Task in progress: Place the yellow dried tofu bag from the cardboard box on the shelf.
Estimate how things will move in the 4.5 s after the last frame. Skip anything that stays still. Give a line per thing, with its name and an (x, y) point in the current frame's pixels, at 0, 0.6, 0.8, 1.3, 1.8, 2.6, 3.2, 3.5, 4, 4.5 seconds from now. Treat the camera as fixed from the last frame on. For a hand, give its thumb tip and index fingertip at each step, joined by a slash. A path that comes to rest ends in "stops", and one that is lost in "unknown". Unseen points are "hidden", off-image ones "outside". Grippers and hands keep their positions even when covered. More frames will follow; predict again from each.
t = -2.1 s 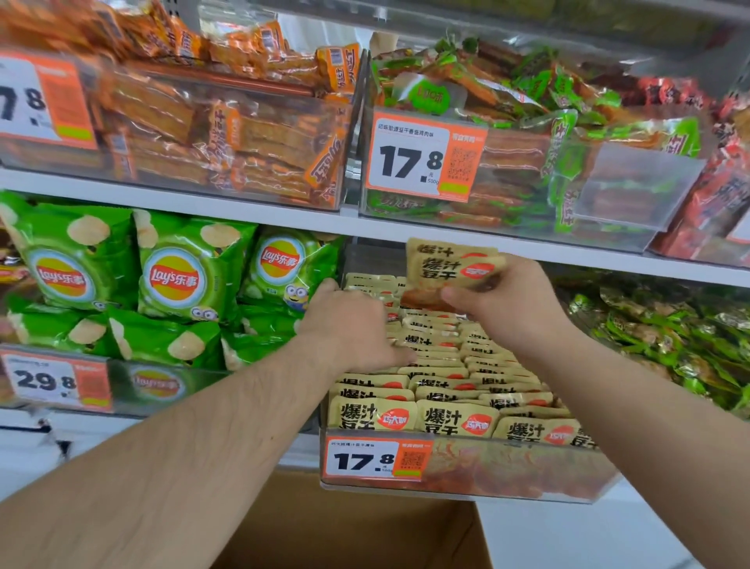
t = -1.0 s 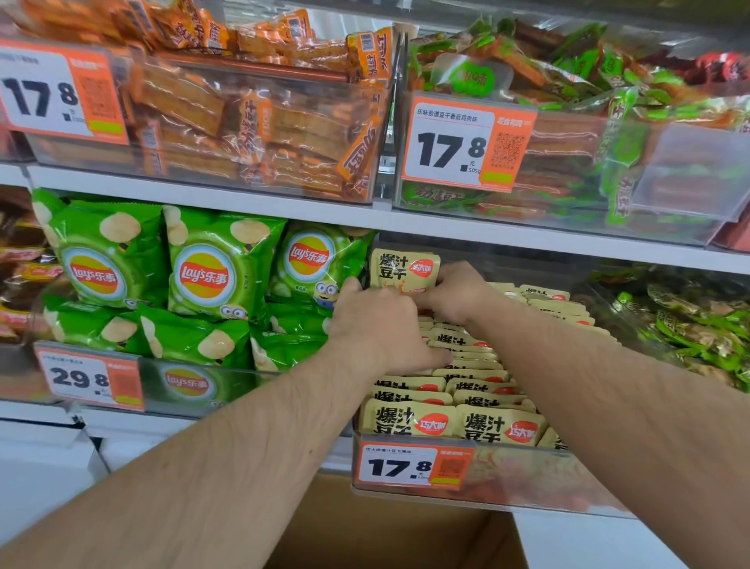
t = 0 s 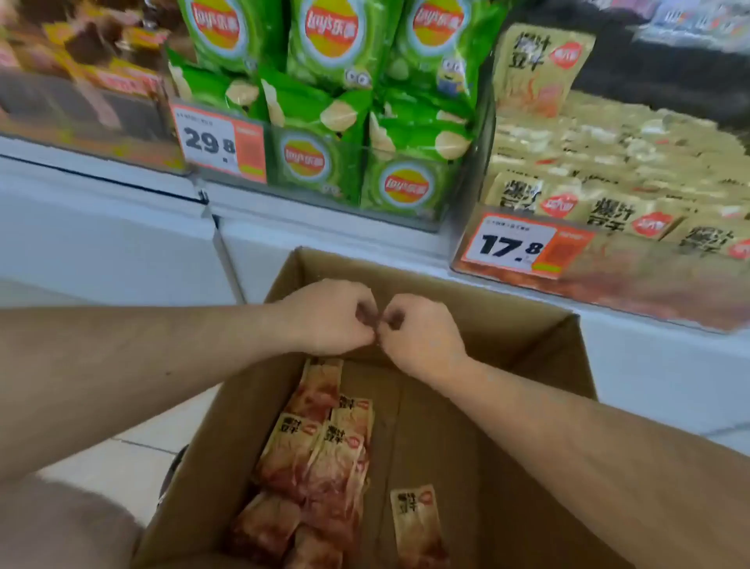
yellow dried tofu bag: (418, 527) (414, 537) (383, 453) (322, 380) (329, 369) (455, 288) hidden hidden hidden hidden
yellow dried tofu bag: (335, 467) (335, 467) (335, 467) (331, 462) (363, 435) (473, 334) (562, 244) (702, 150) outside (640, 21)
left hand: (370, 331)/(377, 328) (351, 402)/(353, 396) (358, 395)/(345, 378) (322, 393)/(320, 364) (321, 377)/(331, 356) (464, 304)/(465, 298) (529, 241)/(531, 206) (606, 134)/(612, 131) (583, 153)/(549, 94) (571, 155)/(513, 148)
right hand: (378, 324)/(383, 329) (406, 512)/(419, 500) (384, 430)/(384, 430) (324, 457)/(353, 428) (377, 425)/(380, 415) (489, 305)/(501, 305) (527, 273)/(514, 255) (646, 188)/(637, 180) (705, 63)/(730, 38) (610, 62)/(616, 43)

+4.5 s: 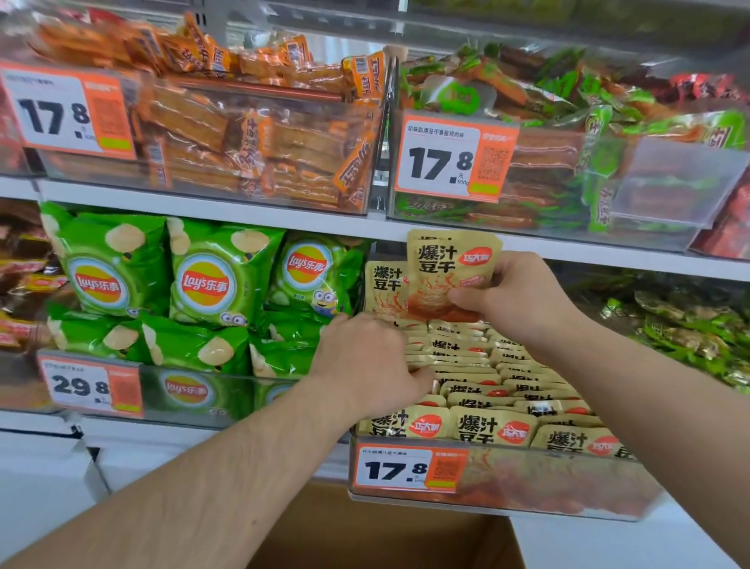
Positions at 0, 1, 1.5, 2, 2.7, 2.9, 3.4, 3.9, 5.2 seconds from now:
yellow dried tofu bag: (449, 276) (397, 291) (398, 291) (390, 296) stops
left hand: (435, 368)/(392, 354) (435, 365)/(395, 350) (437, 366)/(398, 351) (329, 455)/(332, 394) outside outside outside outside outside/(365, 568)
right hand: (443, 294)/(443, 281) (396, 303)/(404, 295) (394, 308)/(409, 306) (371, 371)/(368, 364) outside outside outside outside outside/(377, 545)

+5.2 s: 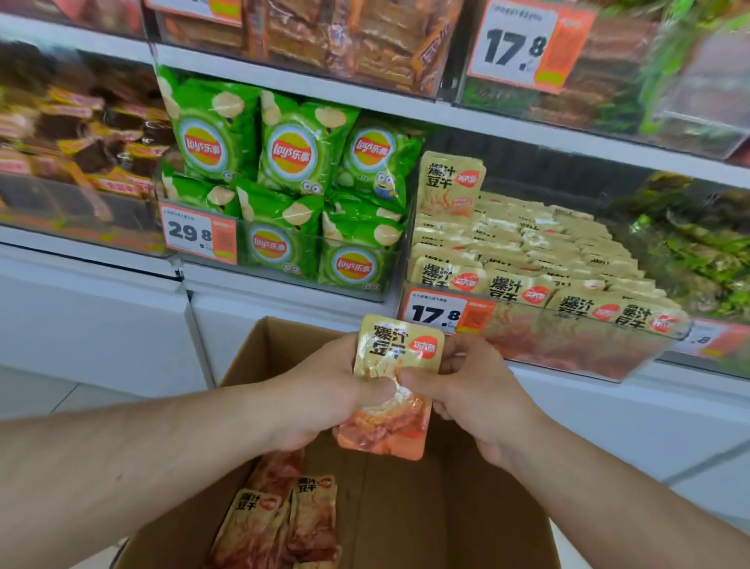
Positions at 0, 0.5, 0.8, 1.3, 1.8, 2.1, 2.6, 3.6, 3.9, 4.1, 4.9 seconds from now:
yellow dried tofu bag: (393, 385) (476, 285) (567, 232) (600, 191) (479, 176) (461, 184) (448, 183) (450, 191) stops
yellow dried tofu bag: hidden hidden hidden hidden hidden hidden hidden hidden (309, 489) (309, 489) (333, 487)
left hand: (392, 390)/(413, 359) (463, 270)/(453, 249) (472, 238)/(461, 208) (479, 247)/(450, 235) (476, 246)/(446, 244) (476, 247)/(448, 239) (475, 246)/(448, 238) (473, 248)/(450, 240) (412, 268)/(410, 254) (320, 373)/(316, 374) (293, 440)/(294, 440)
right hand: (398, 377)/(419, 354) (474, 290)/(459, 276) (562, 236)/(553, 227) (590, 210)/(596, 209) (473, 187)/(475, 178) (458, 193)/(455, 177) (446, 189)/(445, 180) (443, 209)/(458, 218) (444, 208)/(455, 182) (327, 355)/(324, 355) (334, 497)/(337, 503)

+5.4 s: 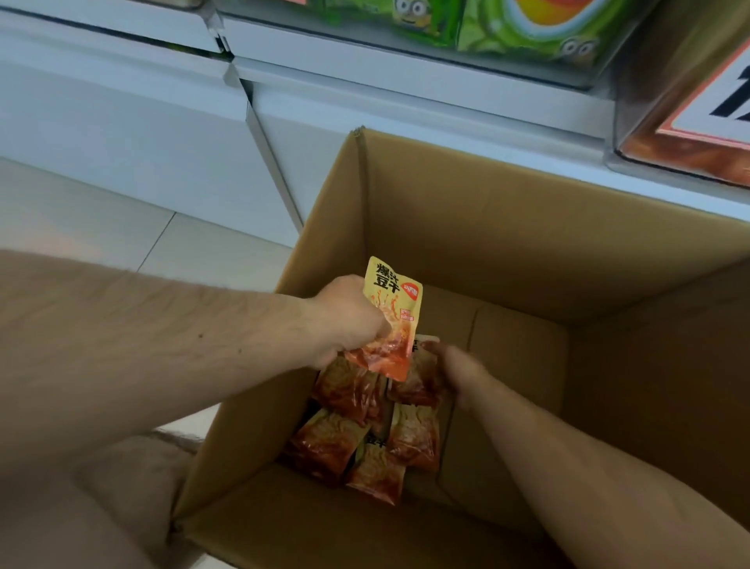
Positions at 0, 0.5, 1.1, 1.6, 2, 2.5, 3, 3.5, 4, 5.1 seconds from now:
yellow dried tofu bag: (388, 319) (382, 321) (517, 303) hidden hidden hidden hidden hidden hidden hidden
yellow dried tofu bag: (421, 373) (436, 360) (574, 319) (733, 201) outside hidden hidden outside outside outside
left hand: (391, 332)/(390, 304) (368, 328)/(380, 303) (514, 290)/(546, 277) (682, 201)/outside outside outside outside outside outside outside
right hand: (424, 342)/(426, 357) (434, 359)/(449, 360) (585, 321)/(559, 310) (718, 213)/(687, 197) outside unknown

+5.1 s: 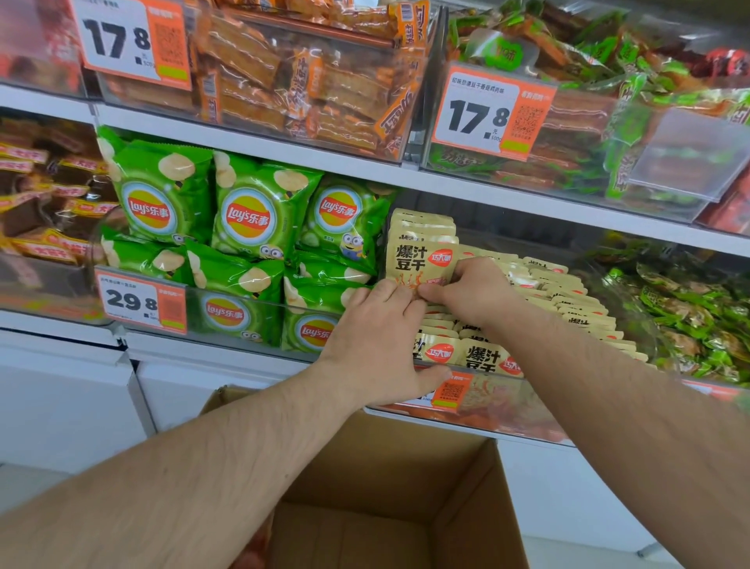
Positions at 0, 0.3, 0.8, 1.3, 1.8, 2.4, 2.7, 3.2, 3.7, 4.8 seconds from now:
yellow dried tofu bag: outside outside outside outside outside outside outside (375, 489) (401, 440) (581, 321)
left hand: (454, 367)/(416, 311) (413, 391)/(404, 334) (271, 557)/(277, 525) outside outside outside (258, 555)/(272, 526) (349, 512)/(383, 459) (391, 433)/(397, 391) (412, 391)/(416, 327)
right hand: (414, 287)/(425, 287) (429, 287)/(446, 260) (303, 552)/(303, 548) outside outside outside outside/(374, 560) (382, 470)/(386, 466) (406, 424)/(424, 406) (572, 323)/(576, 319)

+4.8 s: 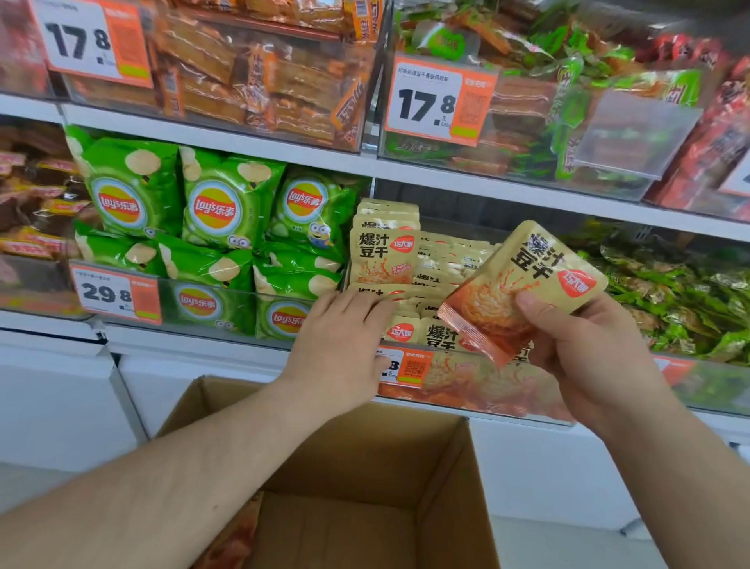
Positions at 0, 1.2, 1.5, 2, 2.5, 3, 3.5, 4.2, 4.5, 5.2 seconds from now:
yellow dried tofu bag: (523, 293) (380, 255) (383, 254) (386, 260) (387, 261) (384, 259) (385, 264) hidden hidden hidden
yellow dried tofu bag: outside outside outside outside outside outside outside outside outside (200, 533)
left hand: (379, 371)/(382, 310) (381, 377)/(381, 315) (388, 358)/(391, 300) (388, 357)/(390, 305) (389, 351)/(392, 294) (381, 357)/(389, 299) (222, 496)/(239, 468) (204, 533)/(216, 509) (221, 538)/(213, 517) (207, 534)/(205, 502)
right hand: (517, 296)/(520, 292) (380, 264)/(374, 239) (385, 265)/(376, 239) (382, 268)/(383, 253) (381, 279)/(394, 279) (375, 281)/(409, 293) (252, 477)/(250, 485) outside outside unknown

